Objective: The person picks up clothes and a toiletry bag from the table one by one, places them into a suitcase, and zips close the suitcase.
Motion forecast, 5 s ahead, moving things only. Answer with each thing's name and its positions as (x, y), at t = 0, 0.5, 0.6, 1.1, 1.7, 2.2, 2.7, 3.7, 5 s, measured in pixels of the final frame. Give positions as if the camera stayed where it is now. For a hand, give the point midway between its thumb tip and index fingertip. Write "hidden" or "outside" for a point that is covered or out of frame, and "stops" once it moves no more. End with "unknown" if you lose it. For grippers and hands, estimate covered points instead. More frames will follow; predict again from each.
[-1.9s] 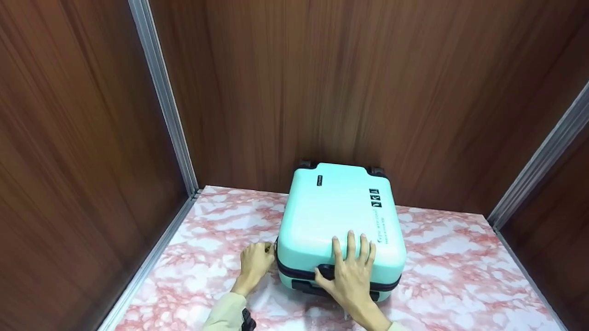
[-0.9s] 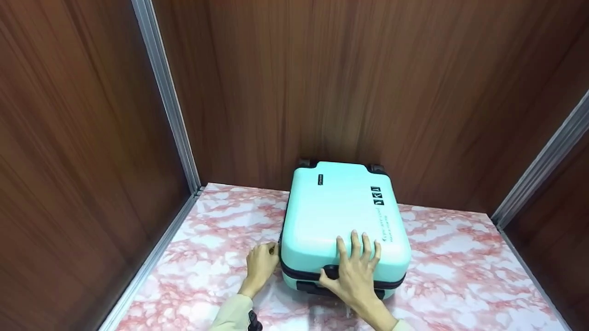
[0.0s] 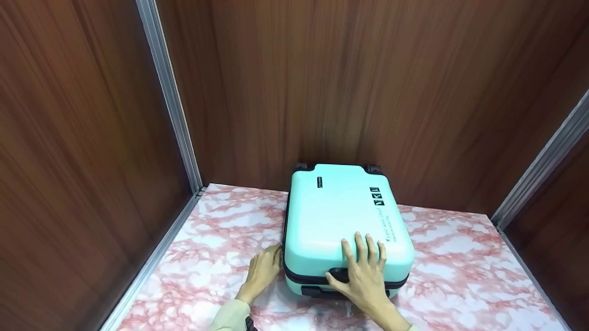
left hand: (286, 245) (284, 221) (289, 221) (299, 222) (299, 223) (298, 228) (299, 227) (303, 222) (303, 219)
right hand: (339, 253) (377, 240) (382, 239) (392, 236) (390, 236) (390, 236) (392, 237) (391, 247) (401, 249)

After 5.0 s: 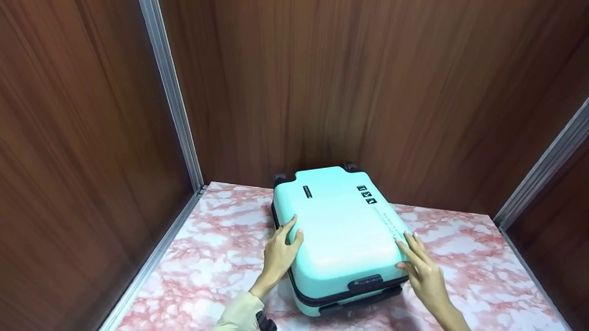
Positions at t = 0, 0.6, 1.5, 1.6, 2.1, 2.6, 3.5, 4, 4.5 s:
left hand: (304, 219) (303, 217) (312, 227) (310, 224) (302, 216) (307, 220) (298, 211) (294, 210) (285, 206)
right hand: (402, 249) (408, 253) (414, 244) (414, 246) (404, 255) (408, 245) (402, 255) (403, 252) (398, 259)

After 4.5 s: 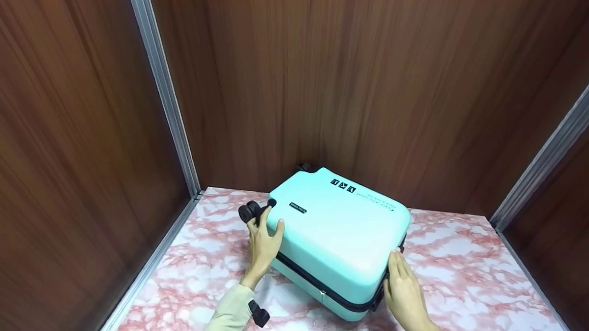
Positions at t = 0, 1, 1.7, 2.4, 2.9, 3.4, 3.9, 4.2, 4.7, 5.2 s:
left hand: (281, 210) (272, 212) (276, 219) (276, 222) (282, 233) (279, 233) (287, 244) (288, 244) (291, 247) (299, 252)
right hand: (394, 261) (393, 263) (392, 257) (396, 259) (402, 252) (392, 259) (395, 250) (390, 251) (382, 253) (386, 249)

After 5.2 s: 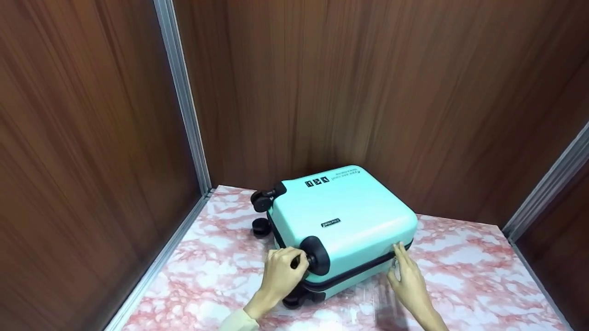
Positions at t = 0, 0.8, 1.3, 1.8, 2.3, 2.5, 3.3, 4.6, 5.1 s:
left hand: (309, 252) (306, 259) (303, 238) (310, 243) stops
right hand: (395, 253) (396, 252) (403, 254) (398, 254) (397, 256) (396, 257) (388, 265) (375, 272) (374, 273)

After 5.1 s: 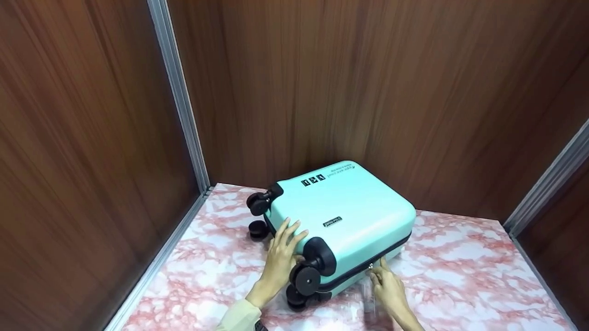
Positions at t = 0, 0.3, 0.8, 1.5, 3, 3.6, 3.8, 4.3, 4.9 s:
left hand: (311, 241) (316, 245) (309, 242) (310, 240) (319, 243) (320, 245) (320, 245) (321, 245) (325, 244)
right hand: (374, 271) (378, 269) (380, 267) (372, 275) (374, 268) (373, 276) (372, 281) (365, 286) (374, 280)

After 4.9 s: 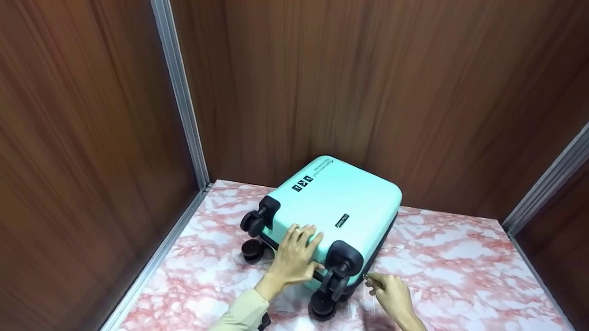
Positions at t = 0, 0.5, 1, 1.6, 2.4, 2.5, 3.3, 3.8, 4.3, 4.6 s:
mint green hard-shell suitcase: (329, 224) (328, 226) (328, 226) (328, 225) (332, 225) (333, 226) (335, 226) (344, 225) stops
left hand: (325, 244) (333, 247) (331, 246) (328, 245) (341, 246) (347, 247) (340, 242) (355, 241) (351, 241) (350, 241)
right hand: (373, 280) (379, 279) (380, 288) (377, 298) (378, 297) (384, 296) (389, 292) (406, 286) (408, 299) (401, 301)

